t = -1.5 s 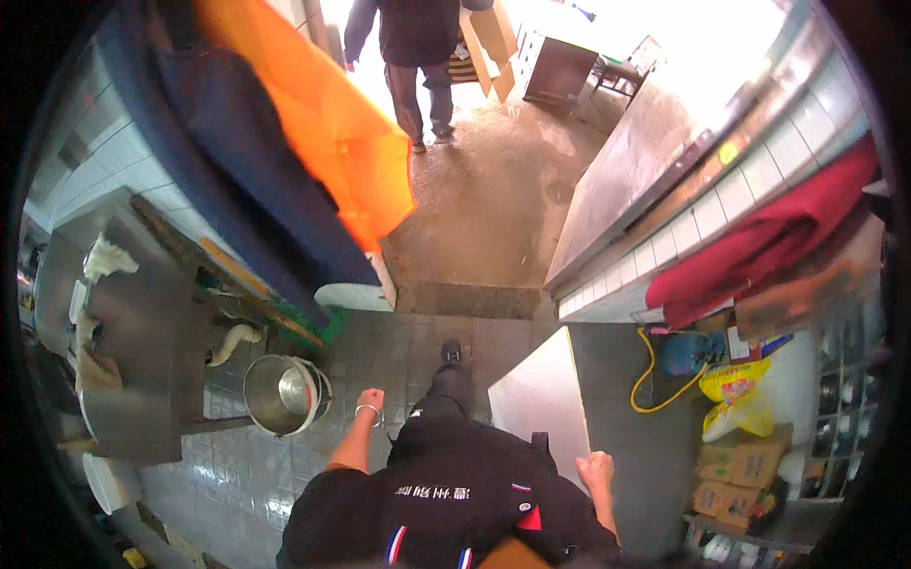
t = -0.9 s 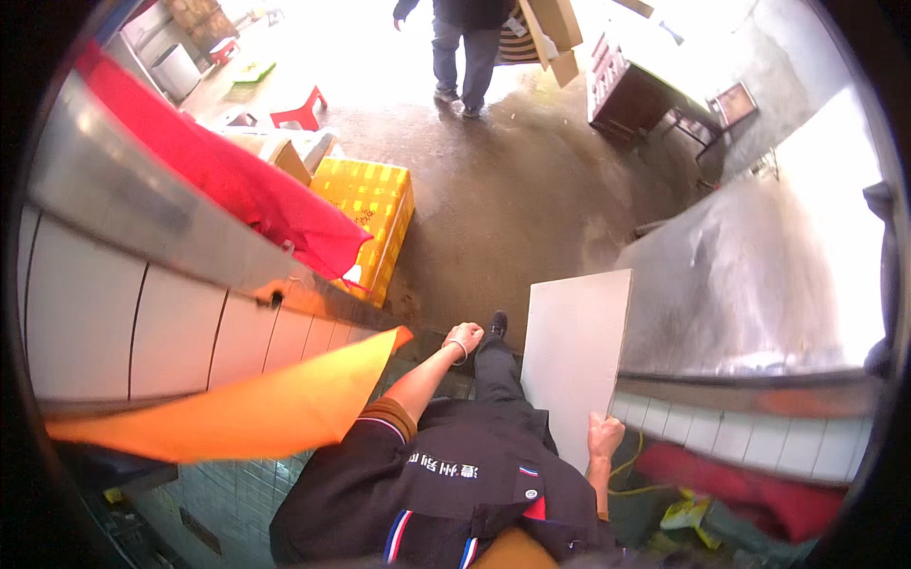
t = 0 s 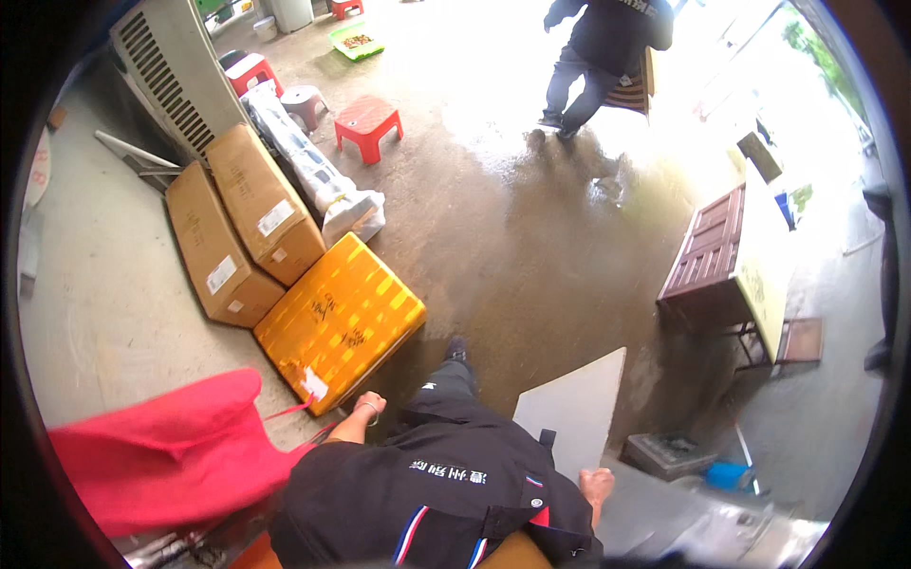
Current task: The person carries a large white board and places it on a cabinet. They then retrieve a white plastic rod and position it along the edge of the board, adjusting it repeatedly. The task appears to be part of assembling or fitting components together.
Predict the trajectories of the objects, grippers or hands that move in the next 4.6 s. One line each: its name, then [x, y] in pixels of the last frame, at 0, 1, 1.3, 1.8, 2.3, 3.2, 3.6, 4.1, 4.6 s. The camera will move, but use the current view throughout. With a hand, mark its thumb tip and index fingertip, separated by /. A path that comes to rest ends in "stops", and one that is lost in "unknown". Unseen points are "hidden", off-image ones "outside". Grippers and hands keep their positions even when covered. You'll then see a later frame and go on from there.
large white board: [572, 415] [549, 107] [526, 72] [495, 36] [462, 6] outside outside outside outside
left hand: [382, 401]/[380, 402] [424, 224]/[421, 236] [423, 162]/[422, 172] [390, 70]/[389, 77] [396, 75]/[398, 80] [387, 11]/[386, 16] outside outside outside
right hand: [585, 474]/[591, 479] [582, 119]/[587, 125] [554, 78]/[561, 81] [519, 35]/[525, 37] [482, 2]/[487, 3] outside outside outside [472, 2]/[478, 5]

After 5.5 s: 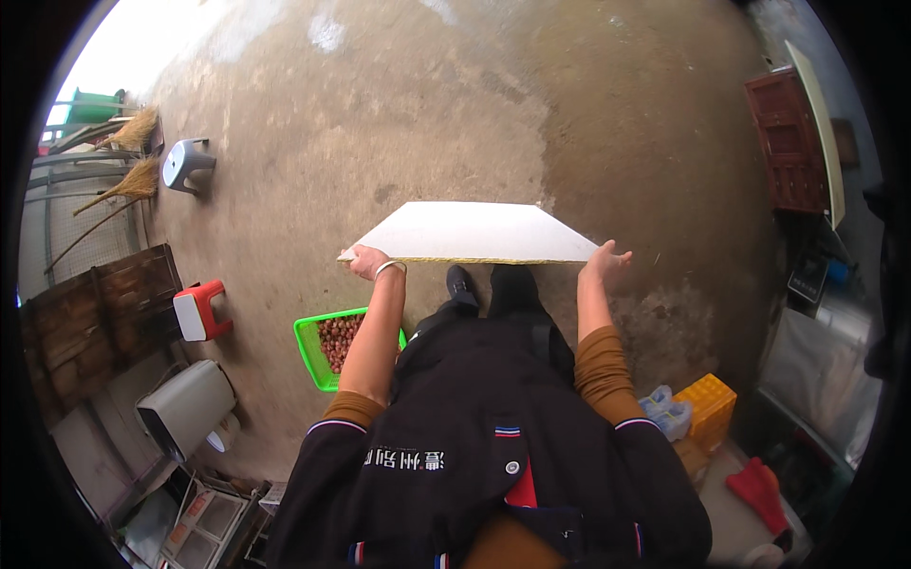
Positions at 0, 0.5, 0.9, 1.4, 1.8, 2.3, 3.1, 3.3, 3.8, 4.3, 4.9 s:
large white board: [470, 233] [475, 245] [475, 253] [470, 253] [469, 249] [467, 249] [468, 255] stops
left hand: [357, 250]/[347, 250] [353, 274]/[343, 271] [353, 288]/[344, 283] [359, 281]/[351, 279] [358, 266]/[346, 268] [359, 263]/[348, 265] [359, 272]/[348, 274] [360, 273]/[349, 275] [360, 275]/[350, 277] stops
right hand: [612, 244]/[632, 253] [604, 262]/[625, 273] [600, 275]/[620, 286] [599, 275]/[609, 277] [605, 268]/[618, 272] [604, 264]/[611, 266] [604, 272]/[611, 274] [602, 274]/[613, 275] [602, 274]/[608, 275] [596, 276]/[597, 278] [598, 279]/[598, 281]

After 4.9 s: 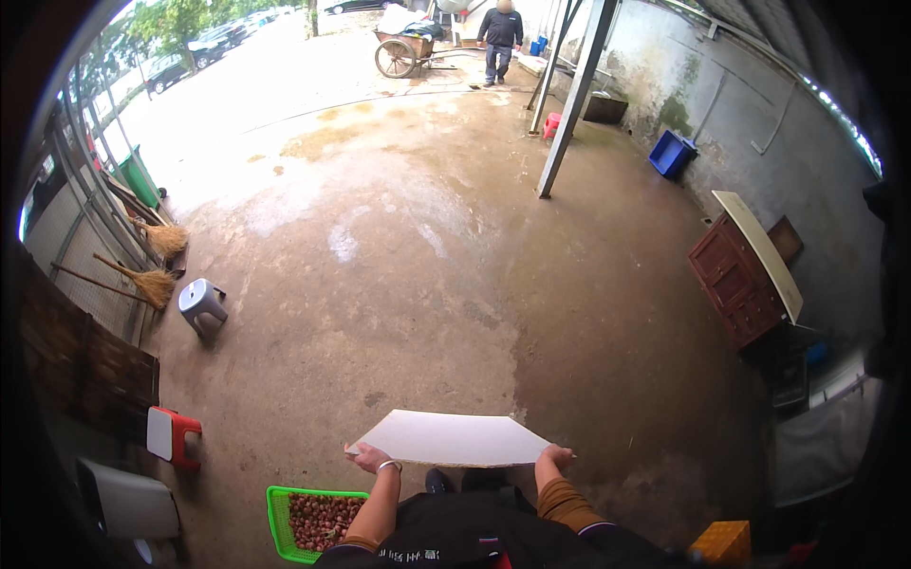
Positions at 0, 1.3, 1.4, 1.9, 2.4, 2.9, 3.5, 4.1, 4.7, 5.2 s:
right hand: [563, 451]/[564, 453] [563, 442]/[562, 444] [563, 441]/[562, 443] [572, 434]/[581, 444] [490, 422]/[489, 415] [472, 457]/[476, 468] [559, 436]/[563, 437] [563, 441]/[561, 448] stops

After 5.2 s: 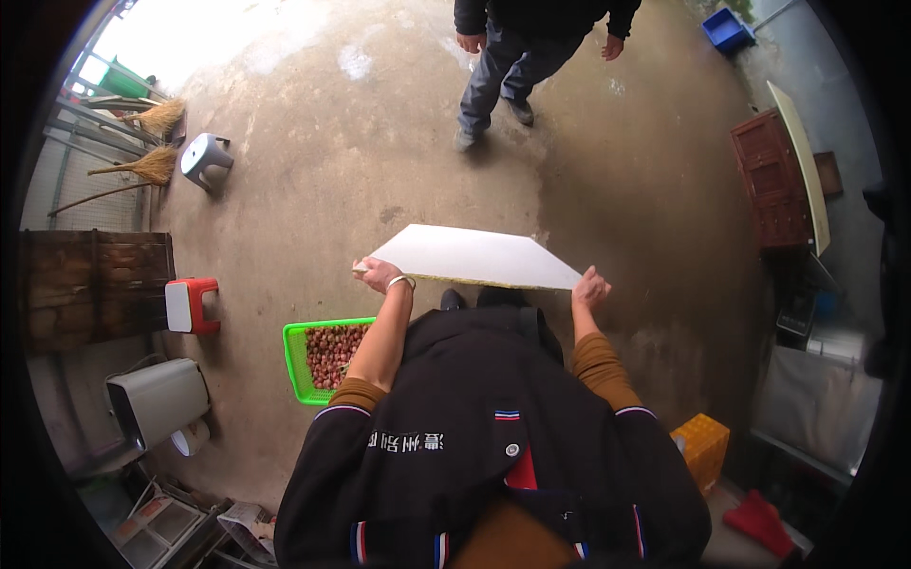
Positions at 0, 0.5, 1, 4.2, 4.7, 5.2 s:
large white board: [473, 257] [480, 251] [487, 243] [867, 293] stops
left hand: [364, 261]/[356, 263] [361, 261]/[357, 261] [362, 228]/[355, 236] [395, 315]/[391, 316] [395, 317]/[388, 318] [397, 312]/[392, 312]
right hand: [592, 268]/[589, 278] [592, 266]/[589, 277] [610, 258]/[617, 257] unknown

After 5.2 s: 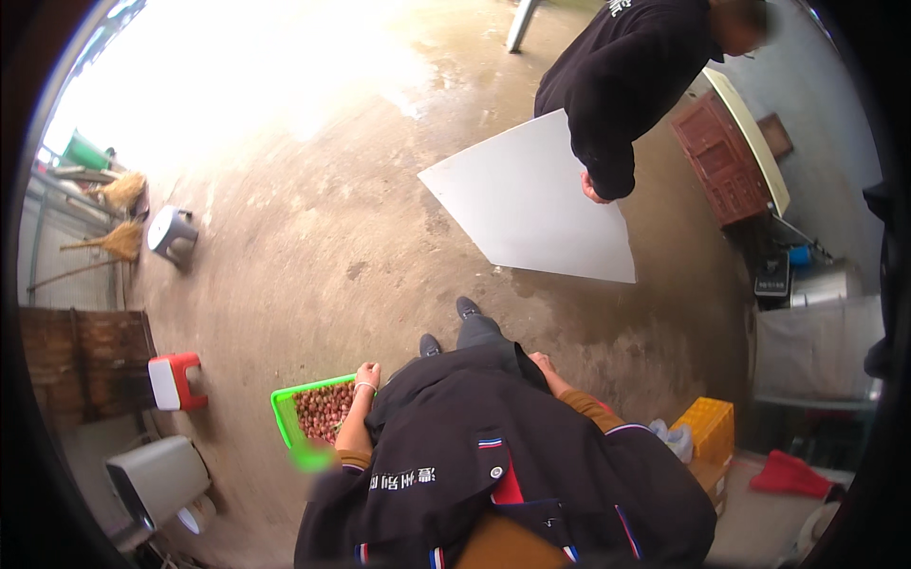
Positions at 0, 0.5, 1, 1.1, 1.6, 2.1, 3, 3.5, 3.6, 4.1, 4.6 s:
left hand: [378, 364]/[374, 365] [378, 364]/[375, 365] [377, 362]/[373, 364] [376, 362]/[373, 363] [378, 361]/[375, 362] [387, 360]/[385, 362] [498, 325]/[489, 327] [594, 273]/[584, 273] [612, 266]/[602, 266] [706, 254]/[700, 253] [684, 245]/[677, 246]
right hand: [522, 359]/[527, 363] [523, 363]/[524, 361] [521, 366]/[523, 365] [520, 367]/[523, 366] [520, 371]/[523, 370] [529, 383]/[530, 385] [591, 406]/[589, 410] [624, 396]/[622, 400] [639, 389]/[637, 393] [685, 374]/[684, 377] [719, 339]/[719, 344]

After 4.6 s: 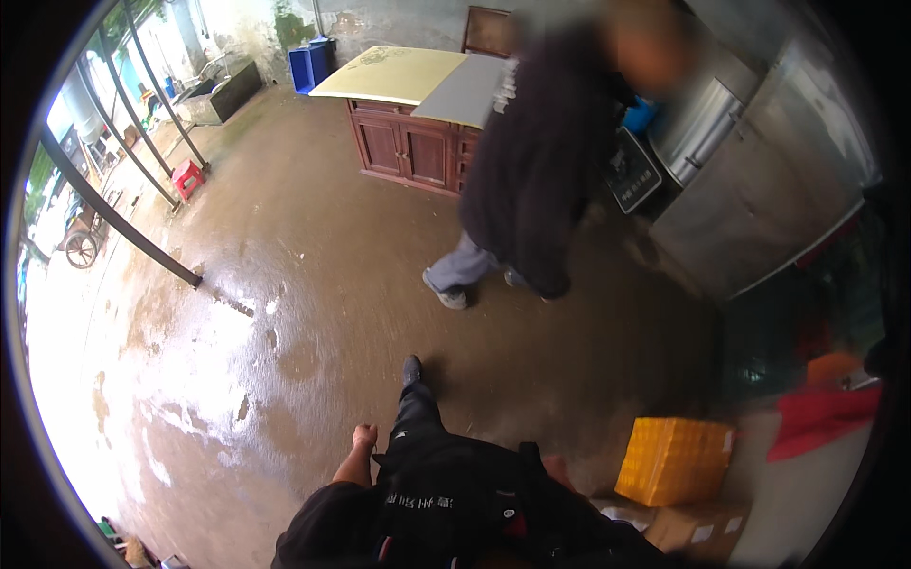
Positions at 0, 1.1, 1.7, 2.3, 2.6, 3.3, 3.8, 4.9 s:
large white board: [464, 91] [464, 91] [501, 89] [497, 103] [492, 115] [491, 118] [488, 125] [498, 119]
left hand: [375, 425]/[373, 429] [367, 268]/[368, 277] [397, 154]/[389, 156] [415, 131]/[401, 142] [410, 135]/[398, 147] [407, 136]/[400, 146] [406, 136]/[401, 146] [431, 135]/[425, 155]
right hand: [540, 462]/[544, 468] [523, 192]/[520, 198] [543, 154]/[536, 160] [549, 142]/[557, 134] [532, 144]/[542, 141] [551, 149]/[554, 155] [548, 153]/[543, 164] [541, 150]/[540, 166]

